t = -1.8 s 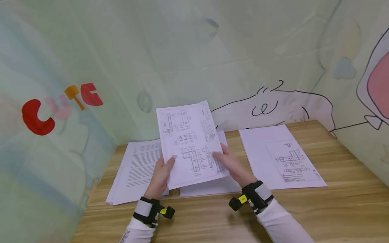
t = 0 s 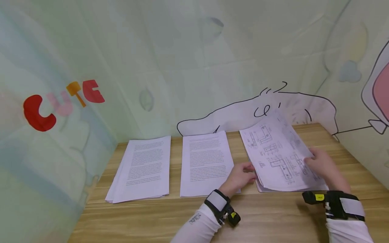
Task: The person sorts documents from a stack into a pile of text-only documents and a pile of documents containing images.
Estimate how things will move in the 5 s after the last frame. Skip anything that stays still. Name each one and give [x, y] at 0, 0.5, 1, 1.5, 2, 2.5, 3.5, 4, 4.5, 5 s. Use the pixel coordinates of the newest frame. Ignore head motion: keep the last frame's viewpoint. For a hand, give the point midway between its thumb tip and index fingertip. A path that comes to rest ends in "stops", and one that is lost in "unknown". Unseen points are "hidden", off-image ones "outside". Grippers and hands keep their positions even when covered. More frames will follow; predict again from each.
plain text sheet: [146, 167] [146, 167] [146, 167] [146, 167] [146, 167] [146, 167] [146, 166] [150, 166] [155, 166] [161, 155]
left hand: [258, 168] [259, 168] [255, 164] [232, 156] [199, 150] [173, 155] [137, 172] [139, 174] [145, 173] [145, 163]

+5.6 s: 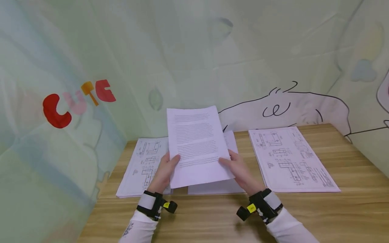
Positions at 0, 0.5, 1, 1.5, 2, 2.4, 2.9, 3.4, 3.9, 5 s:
plain text sheet: [197, 145] [217, 151] [216, 159] [219, 159] stops
technical drawing sheet: [146, 165] [146, 165] [146, 165] [146, 165] [146, 165] [146, 165] [146, 165] [146, 165] [156, 163] [169, 162]
left hand: [183, 151] [198, 157] [197, 164] [197, 164] [192, 163] [178, 157] [161, 158] [148, 165] [144, 171] [152, 173]
right hand: [224, 153] [241, 155] [242, 161] [242, 165] [240, 161] [228, 156] [209, 154] [191, 163] [181, 171] [179, 171]

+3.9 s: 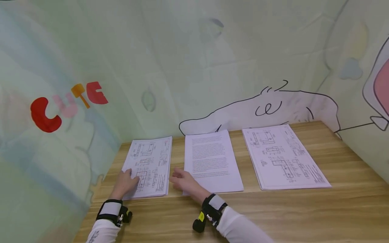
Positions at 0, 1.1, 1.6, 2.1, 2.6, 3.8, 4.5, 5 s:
technical drawing sheet: [146, 166] [154, 165] [162, 163] [171, 152] [187, 147] [250, 136] [271, 147] [278, 152]
left hand: [139, 173] [146, 175] [151, 172] [155, 160] [173, 156] [233, 151] [254, 163] [260, 169]
right hand: [176, 172] [174, 172] [182, 170] [193, 161] [210, 155] [276, 140] [299, 146] [305, 152]

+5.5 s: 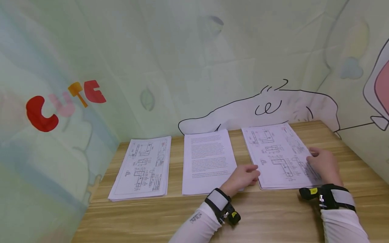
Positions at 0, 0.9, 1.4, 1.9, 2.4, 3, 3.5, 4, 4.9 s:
technical drawing sheet: [143, 167] [143, 167] [143, 167] [143, 167] [143, 167] [145, 169] [146, 168] [147, 166] [157, 165]
left hand: [262, 169] [220, 155] [178, 155] [151, 158] [139, 167] [134, 172] [137, 172] [138, 174] [148, 174]
right hand: [314, 153] [266, 138] [233, 148] [208, 155] [187, 164] [177, 170] [175, 170] [172, 169] [178, 169]

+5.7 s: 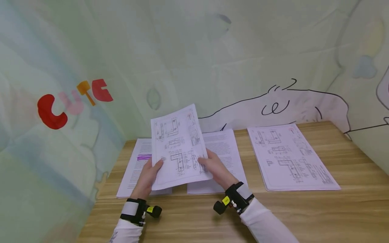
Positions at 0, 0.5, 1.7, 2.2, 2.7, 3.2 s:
technical drawing sheet: [179, 147] [210, 143] [282, 139] [287, 151] [288, 155] [288, 156]
left hand: [166, 156] [192, 149] [260, 156] [268, 164] [269, 167] [266, 164]
right hand: [202, 153] [233, 143] unknown

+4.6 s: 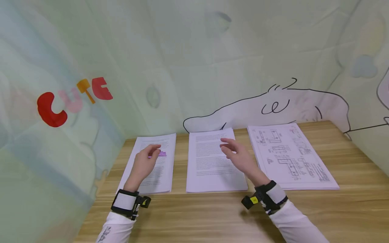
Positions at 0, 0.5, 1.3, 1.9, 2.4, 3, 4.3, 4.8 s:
text sheet with purple highlight: [150, 162] [150, 162] [151, 162] [160, 162] [167, 155] [184, 143] [213, 157] [214, 159]
left hand: [164, 148] [144, 160] [141, 171] [147, 172] [151, 165] [170, 156] [196, 166] [194, 173]
right hand: [224, 144] [193, 156] [177, 167] [178, 167] [189, 162] [208, 152] [241, 155] [240, 161]

